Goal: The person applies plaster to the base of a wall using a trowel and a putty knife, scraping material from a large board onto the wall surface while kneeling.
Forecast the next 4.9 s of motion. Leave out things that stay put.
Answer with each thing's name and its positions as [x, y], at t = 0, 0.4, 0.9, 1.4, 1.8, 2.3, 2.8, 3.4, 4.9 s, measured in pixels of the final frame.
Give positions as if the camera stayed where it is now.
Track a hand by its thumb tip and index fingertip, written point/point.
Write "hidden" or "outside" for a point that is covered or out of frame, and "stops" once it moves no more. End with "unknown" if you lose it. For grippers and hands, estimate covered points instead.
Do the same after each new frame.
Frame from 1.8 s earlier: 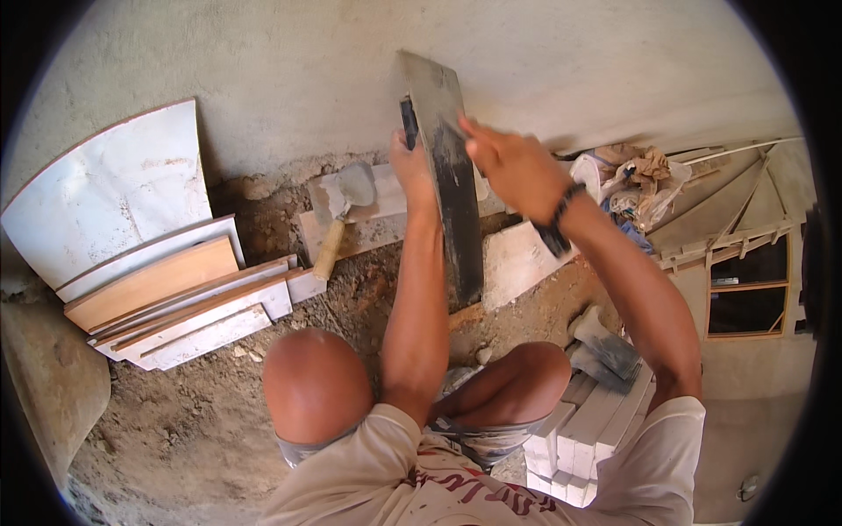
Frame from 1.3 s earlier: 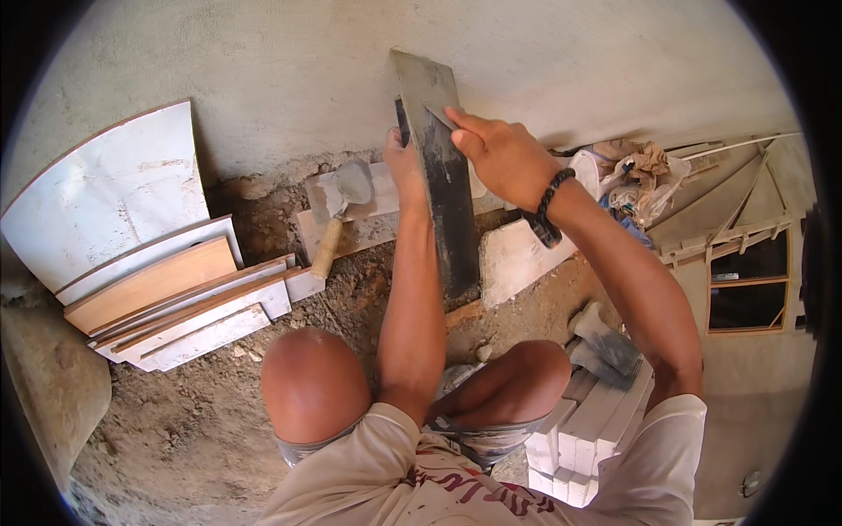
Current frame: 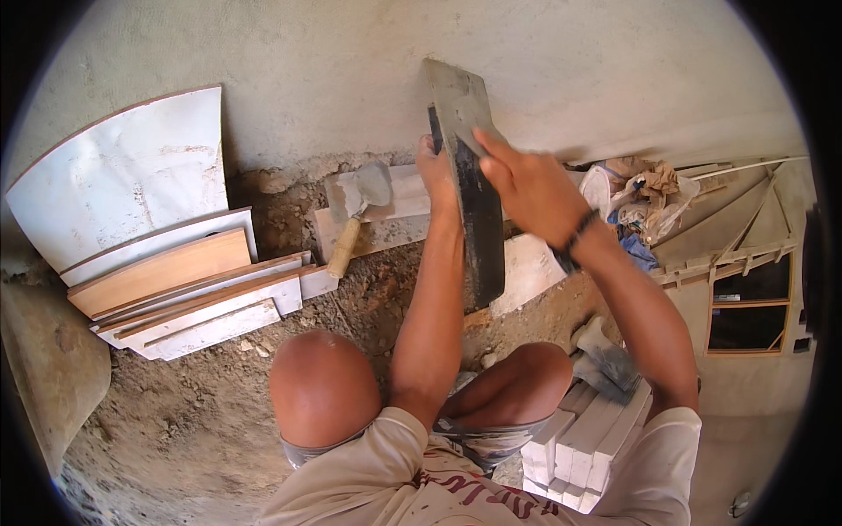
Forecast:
large rectangular plastering trowel: [474, 171] [473, 174] [469, 172] [467, 172] [468, 175] [467, 180] [471, 173] [479, 179] [480, 193]
black-handled putty knife: [508, 179] [496, 147] [503, 170] [504, 186] [512, 207] [510, 205] [499, 178] [506, 162] [492, 183]
right hand: [486, 165]/[482, 138] [482, 131]/[478, 115] [488, 156]/[481, 132] [481, 165]/[475, 137] [497, 198]/[484, 162] [489, 176]/[481, 146] [485, 165]/[474, 134] [491, 154]/[481, 116] [503, 178]/[480, 136]

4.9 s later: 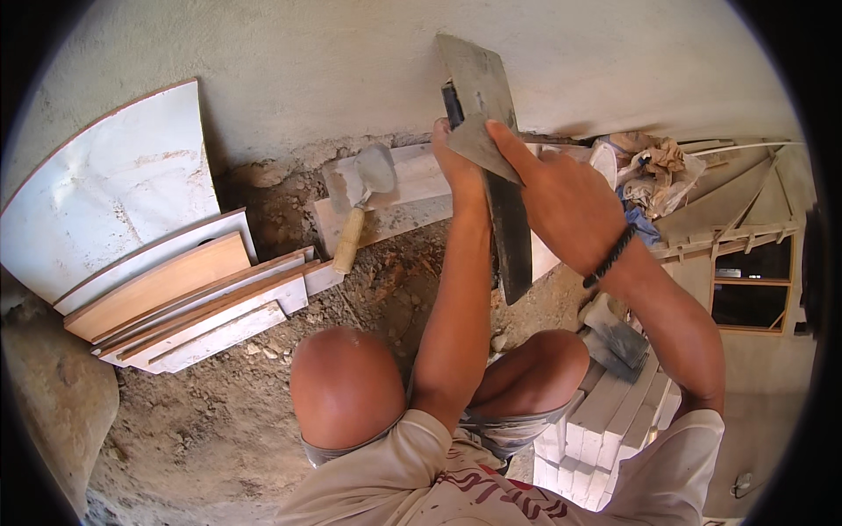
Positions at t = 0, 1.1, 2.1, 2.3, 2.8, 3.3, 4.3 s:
large rectangular plastering trowel: [497, 179] [490, 175] [478, 141] [478, 140] [492, 164] [489, 159] [486, 151]
black-handled putty knife: [516, 174] [496, 162] [525, 177] [523, 180] [517, 105] [536, 95] [559, 166]
left hand: [450, 113]/[471, 113] [465, 104]/[465, 108] [459, 124]/[459, 116] [451, 123]/[465, 118] [468, 120]/[481, 112] [475, 126]/[474, 124] [465, 112]/[462, 107]
right hand: [528, 168]/[502, 121] [497, 159]/[464, 110] [508, 179]/[508, 136] [509, 189]/[513, 147] [494, 103]/[501, 81] [513, 62]/[518, 51] [535, 132]/[529, 107]

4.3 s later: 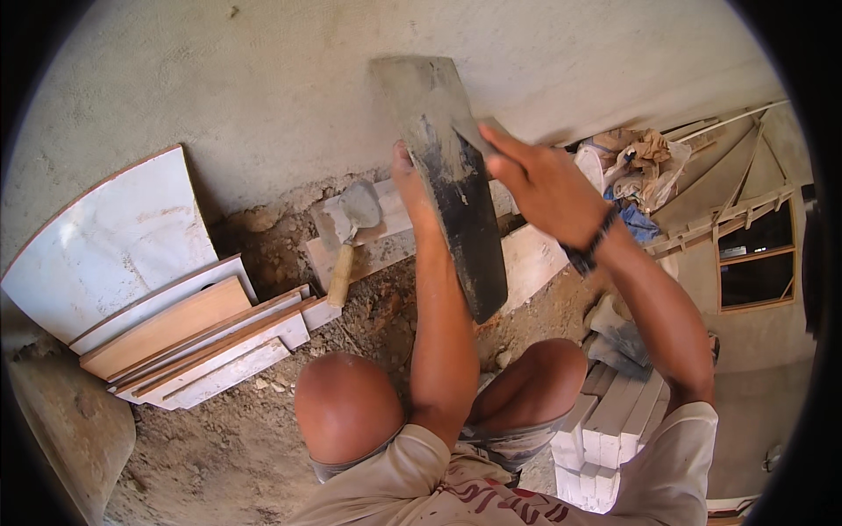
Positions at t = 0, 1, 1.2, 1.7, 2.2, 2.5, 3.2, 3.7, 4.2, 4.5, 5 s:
large rectangular plastering trowel: [451, 175] [436, 172] [449, 178] [441, 174] [439, 173] [439, 175] [450, 177] [439, 175] stops
black-handled putty knife: [518, 179] [512, 161] [491, 129] [512, 166] [511, 170] [512, 166] [503, 138] [508, 173] [500, 175] [491, 168] [482, 137]
left hand: [425, 140]/[423, 136] [412, 137]/[412, 128] [414, 138]/[424, 129] [399, 136]/[419, 122] [405, 135]/[415, 127] [400, 136]/[420, 130] [396, 139]/[418, 133] [412, 140]/[425, 134] [392, 136]/[415, 126] [392, 139]/[417, 128] [400, 138]/[422, 129]
right hand: [488, 151]/[483, 126] [485, 143]/[478, 115] [471, 117]/[473, 91] [477, 142]/[473, 112] [477, 132]/[475, 104] [475, 133]/[474, 106] [470, 123]/[465, 93] [486, 161]/[478, 129] [477, 152]/[471, 124] [466, 143]/[462, 115] [456, 125]/[449, 99]

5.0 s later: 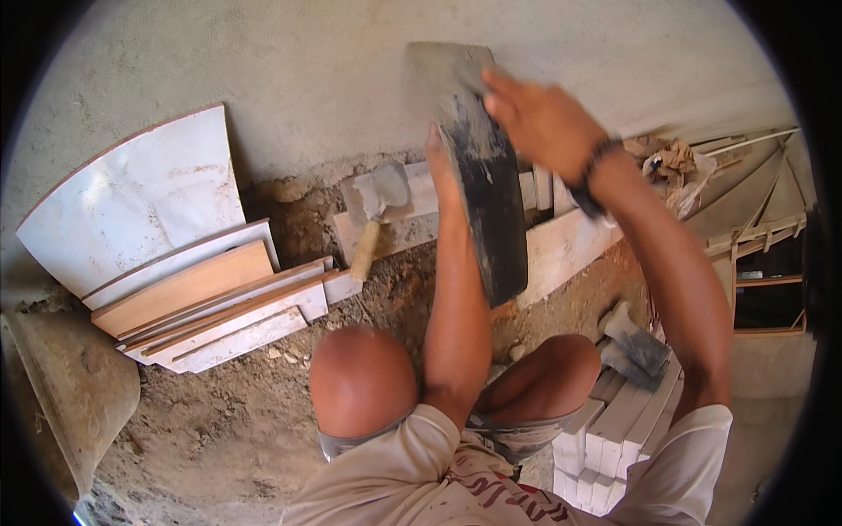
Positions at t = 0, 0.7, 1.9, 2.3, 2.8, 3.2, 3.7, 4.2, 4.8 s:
large rectangular plastering trowel: [479, 160] [482, 160] [502, 183] [488, 193] [489, 194] [478, 195] [494, 206] stops
black-handled putty knife: [524, 126] [522, 162] [524, 107] [579, 271] [602, 128] [563, 303] [598, 172] [551, 329] [549, 231]
left hand: [443, 122]/[465, 115] [452, 121]/[466, 115] [477, 144]/[491, 137] [463, 152]/[475, 142] [468, 153]/[488, 145] [449, 160]/[478, 149] [473, 166]/[487, 162] [454, 170]/[458, 166] [461, 164]/[457, 161]
right hand: [500, 111]/[494, 88] [495, 137]/[488, 107] [501, 68]/[505, 55] [566, 276]/[562, 225] [579, 105]/[574, 85] [549, 313]/[546, 265] [576, 155]/[570, 118] [537, 347]/[531, 303] [517, 217]/[509, 179]

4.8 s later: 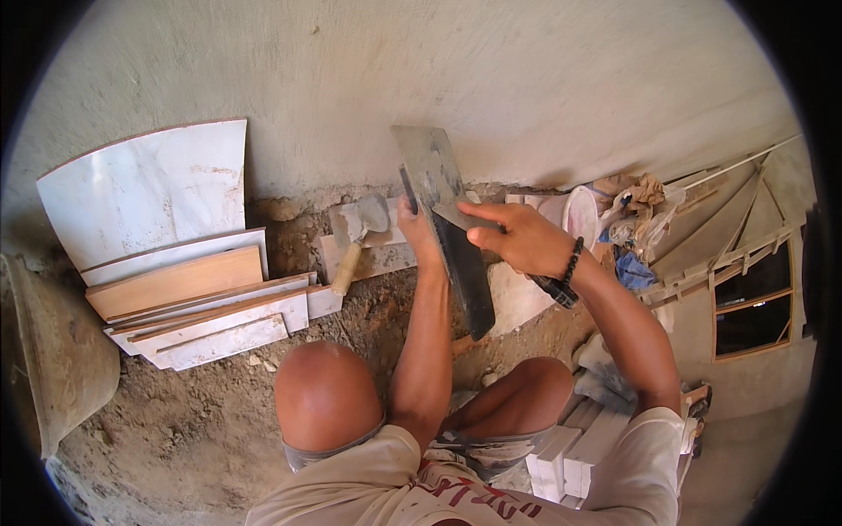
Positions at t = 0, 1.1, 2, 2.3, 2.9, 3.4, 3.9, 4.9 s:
large rectangular plastering trowel: [449, 229] [498, 226] [448, 209] [438, 177] [449, 53] outside stops
black-handled putty knife: [497, 239] [532, 172] [542, 275] [512, 239] [502, 144] [454, 102] [493, 42] [545, 64]
left hand: [424, 189]/[422, 187] [477, 203]/[477, 200] [459, 191]/[432, 190] [455, 175]/[428, 169] [478, 72]/[438, 47] [478, 30]/outside [480, 32]/outside [477, 33]/[451, 6]
right hand: [467, 226]/[463, 197] [508, 165]/[514, 128] [522, 280]/[526, 240] [498, 245]/[504, 205] [487, 128]/[517, 102] [434, 96]/[463, 67] [465, 44]/[503, 19] [532, 49]/[563, 32]

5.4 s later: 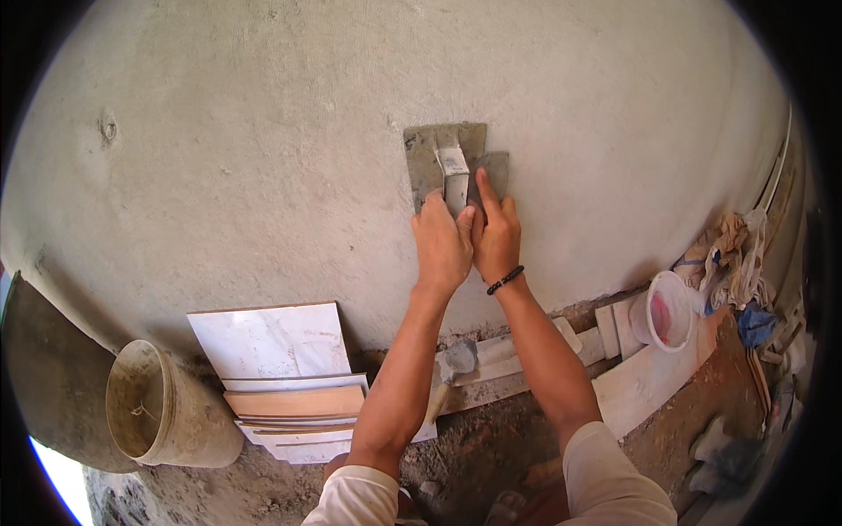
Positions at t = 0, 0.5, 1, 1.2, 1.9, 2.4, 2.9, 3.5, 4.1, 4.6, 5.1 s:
large rectangular plastering trowel: [450, 187] [448, 184] [443, 216] [449, 242] [448, 81] [454, 77] [457, 72] [453, 54] [453, 51] [455, 49] [544, 144]
black-handled putty knife: [488, 203] [498, 166] [644, 273] [572, 401] [539, 229] [501, 220] [504, 170] [516, 91] [513, 51] [529, 54] [640, 299]
left hand: [470, 208]/[446, 192] [471, 207]/[446, 188] [478, 230]/[458, 202] [487, 267]/[492, 241] [460, 160]/[468, 155] [460, 153]/[483, 141] [471, 166]/[523, 103] [485, 154]/[494, 69] [486, 155]/[500, 71] [487, 143]/[496, 64] [504, 164]/[510, 113]
right hand: [473, 208]/[483, 174] [484, 165]/[491, 128] [637, 265]/[636, 244] [558, 387]/[559, 369] [526, 238]/[536, 199] [485, 223]/[493, 191] [489, 172]/[496, 137] [501, 88]/[502, 55] [500, 49]/[501, 18] [517, 36]/[519, 9] [632, 284]/[643, 250]

